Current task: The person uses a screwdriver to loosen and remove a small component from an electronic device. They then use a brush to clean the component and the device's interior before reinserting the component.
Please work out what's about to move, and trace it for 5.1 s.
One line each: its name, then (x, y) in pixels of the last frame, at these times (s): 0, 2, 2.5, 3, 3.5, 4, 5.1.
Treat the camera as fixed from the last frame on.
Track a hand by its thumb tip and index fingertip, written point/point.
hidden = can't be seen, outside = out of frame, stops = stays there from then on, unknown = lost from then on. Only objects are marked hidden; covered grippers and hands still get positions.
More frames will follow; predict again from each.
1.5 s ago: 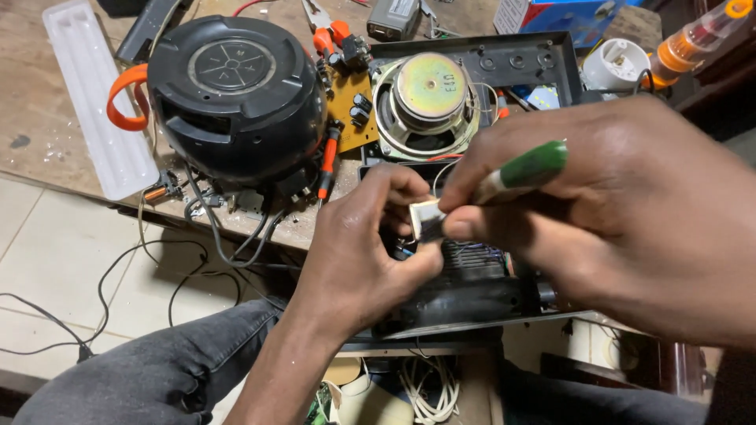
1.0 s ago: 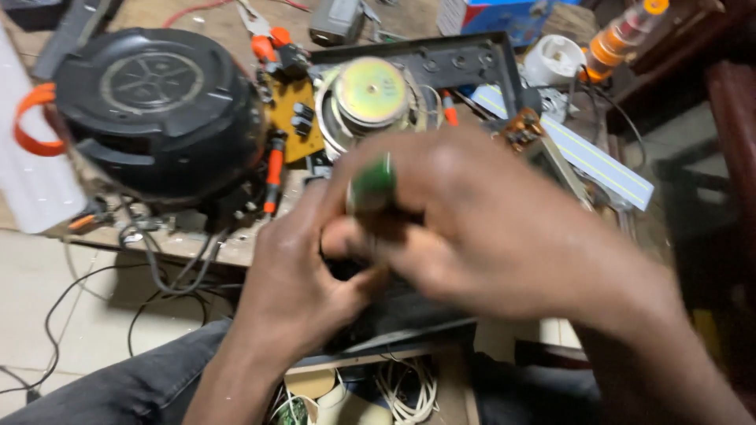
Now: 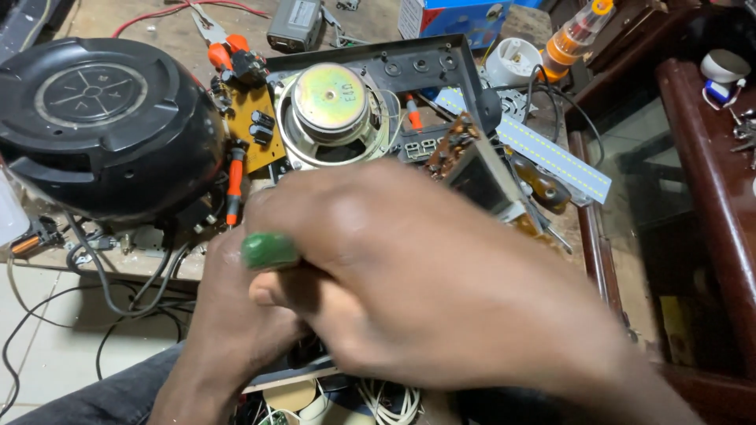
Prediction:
green-handled paintbrush: (272, 253) (333, 81) (340, 88) (347, 96) (370, 96) (332, 104) (355, 150)
small transformer with wires: hidden hidden hidden (285, 229) (312, 248) (309, 260) (317, 247)
left hand: (317, 274)/(323, 244) (300, 265)/(286, 193) unknown
right hand: (326, 277)/(297, 275) (342, 151)/(334, 118) (348, 136)/(370, 132) (339, 142)/(386, 162) (336, 130)/(391, 171) (320, 154)/(347, 187) (329, 170)/(376, 214)

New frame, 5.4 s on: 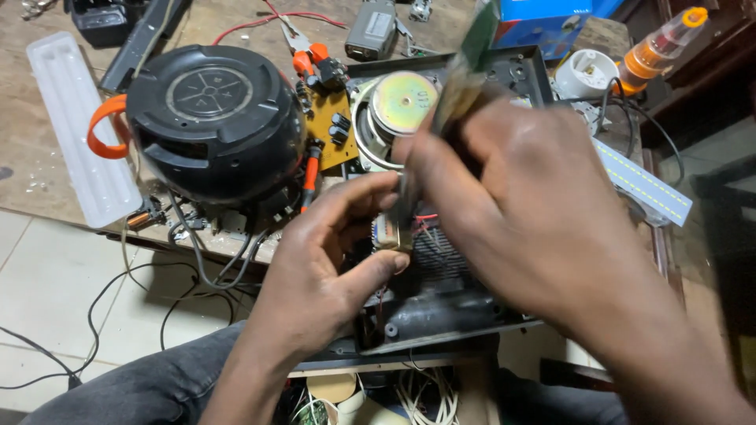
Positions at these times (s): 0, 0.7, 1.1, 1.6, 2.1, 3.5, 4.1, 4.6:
green-handled paintbrush: (443, 118) (438, 115) (446, 117) (453, 143) (463, 142) (477, 121) (417, 192) (395, 203)
small transformer with wires: (390, 233) (388, 223) (367, 208) (374, 199) (379, 199) (375, 192) (346, 297) (346, 302)
left hand: (398, 258)/(398, 178) (396, 249)/(389, 173) (381, 232)/(375, 162) (382, 220)/(387, 170) (371, 206)/(383, 167) (393, 222)/(381, 163) (358, 336)/(354, 286) (357, 336)/(356, 292)
right hand: (405, 148)/(439, 187) (402, 158)/(422, 158) (398, 152)/(403, 168) (409, 182)/(415, 198) (425, 173)/(424, 188) (437, 177)/(461, 159) (399, 215)/(404, 214) (389, 218)/(377, 222)

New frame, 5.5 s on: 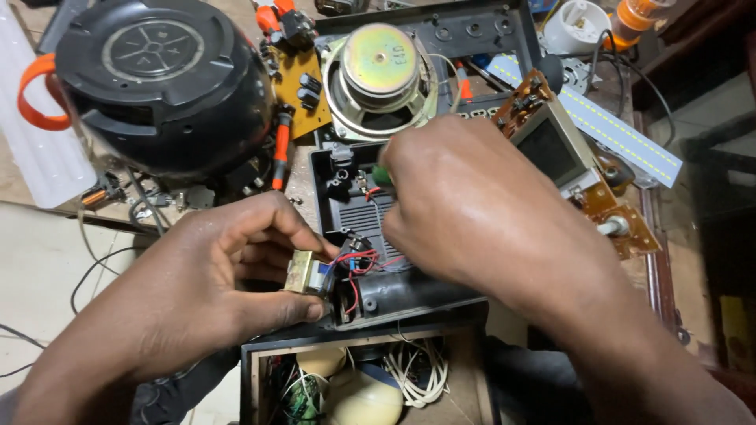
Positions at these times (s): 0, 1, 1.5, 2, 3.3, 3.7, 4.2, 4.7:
green-handled paintbrush: (382, 177) (364, 147) (362, 157) (367, 124) (602, 98) (436, 162) (389, 197) (456, 166)
small transformer with wires: (308, 274) (319, 269) (323, 271) (327, 267) (335, 307) (326, 279) (317, 271) (309, 184)
left hand: (326, 310)/(321, 263) (332, 308)/(327, 263) (333, 309)/(330, 262) (340, 307)/(331, 262) (350, 333)/(338, 294) (344, 307)/(340, 258) (336, 301)/(331, 255) (329, 205)/(309, 152)
right hand: (419, 191)/(399, 214) (347, 175)/(357, 196) (340, 161)/(348, 183) (350, 166)/(355, 181) (618, 73)/(604, 81) (440, 167)/(435, 172) (366, 202)/(389, 239) (355, 201)/(366, 222)

